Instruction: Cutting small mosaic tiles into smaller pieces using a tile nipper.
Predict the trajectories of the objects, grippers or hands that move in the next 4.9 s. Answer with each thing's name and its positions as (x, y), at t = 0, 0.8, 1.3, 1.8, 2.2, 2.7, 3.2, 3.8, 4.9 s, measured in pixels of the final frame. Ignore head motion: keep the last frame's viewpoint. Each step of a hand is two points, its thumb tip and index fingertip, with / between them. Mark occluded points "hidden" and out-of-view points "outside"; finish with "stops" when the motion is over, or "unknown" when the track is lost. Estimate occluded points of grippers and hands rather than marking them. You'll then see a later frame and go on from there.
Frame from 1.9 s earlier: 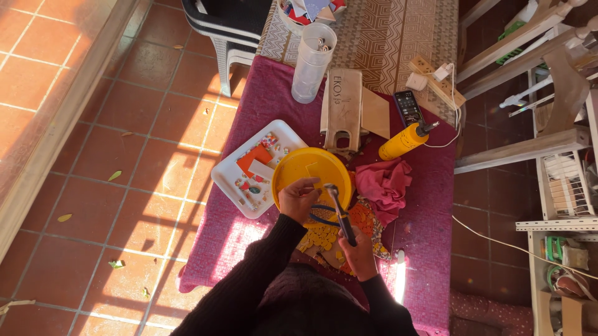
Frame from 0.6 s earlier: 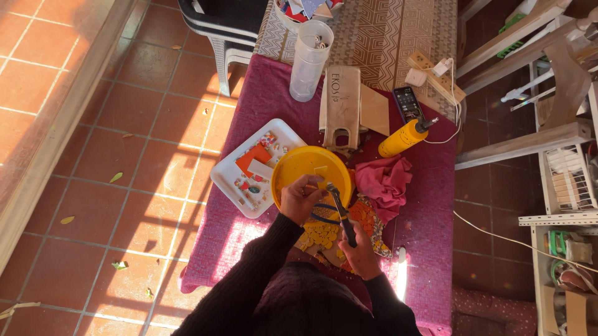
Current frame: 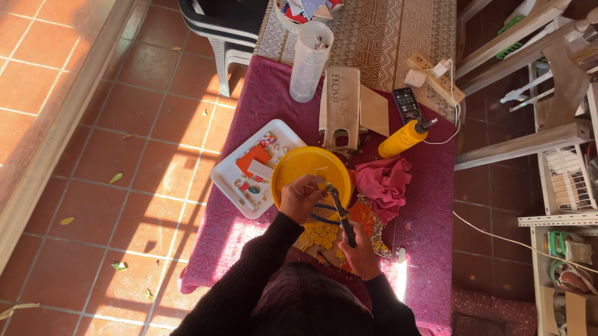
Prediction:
left hand: (323, 195)/(323, 183) (322, 194)/(321, 184) (320, 191)/(321, 180) (317, 187)/(320, 181) (323, 191)/(324, 181) (323, 191)/(323, 182) (323, 191)/(321, 179) (320, 189)/(314, 170) (323, 192)/(324, 181)

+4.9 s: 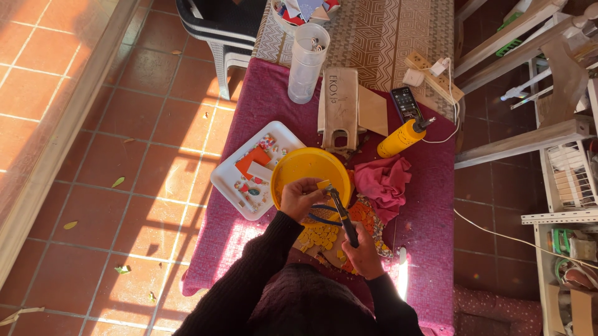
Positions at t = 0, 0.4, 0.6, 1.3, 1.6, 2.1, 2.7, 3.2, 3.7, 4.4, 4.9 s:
left hand: (322, 193)/(322, 182) (319, 186)/(323, 184) (318, 185)/(321, 184) (307, 183)/(310, 171) (309, 182)/(310, 176) (315, 187)/(314, 185) (319, 187)/(318, 184) stops

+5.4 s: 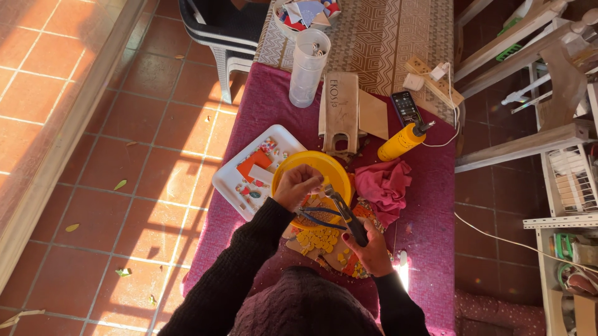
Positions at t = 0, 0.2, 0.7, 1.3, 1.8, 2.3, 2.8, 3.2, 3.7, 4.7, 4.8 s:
black-handled tile nipper: (347, 215) (348, 215) (347, 217) (346, 218) (346, 219) (348, 219) (347, 217) (347, 219) (348, 219) (360, 213) (358, 213)
right hand: (343, 237)/(349, 225) (344, 237)/(349, 224) (344, 240)/(348, 225) (344, 241)/(346, 224) (342, 243)/(346, 227) (353, 244)/(349, 230) (353, 244)/(351, 223) (351, 243)/(350, 225) (351, 243)/(349, 228) (359, 239)/(357, 224) (358, 239)/(357, 224)

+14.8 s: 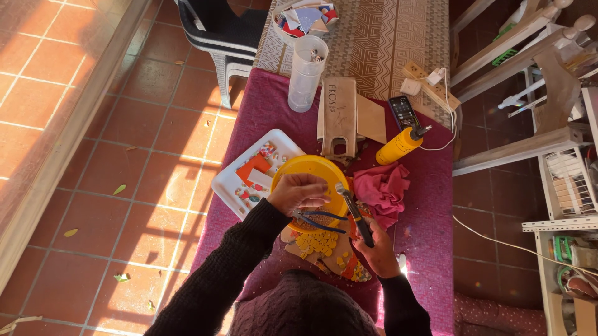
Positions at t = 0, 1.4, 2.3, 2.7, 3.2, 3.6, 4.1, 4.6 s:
black-handled tile nipper: (355, 215) (347, 219) (352, 216) (350, 217) (352, 220) (363, 221) (364, 220) (368, 218)
left hand: (321, 186)/(324, 186) (324, 190)/(329, 184) (323, 186)/(327, 182) (324, 188)/(329, 185) (325, 188)/(330, 184) (318, 170)/(322, 179) (326, 182)/(328, 178) (315, 180)/(316, 176)
right hand: (358, 242)/(355, 225) (351, 244)/(351, 225) (354, 241)/(353, 222) (353, 243)/(353, 222) (355, 241)/(353, 230) (365, 247)/(364, 233) (365, 246)/(366, 225) (366, 242)/(366, 231)

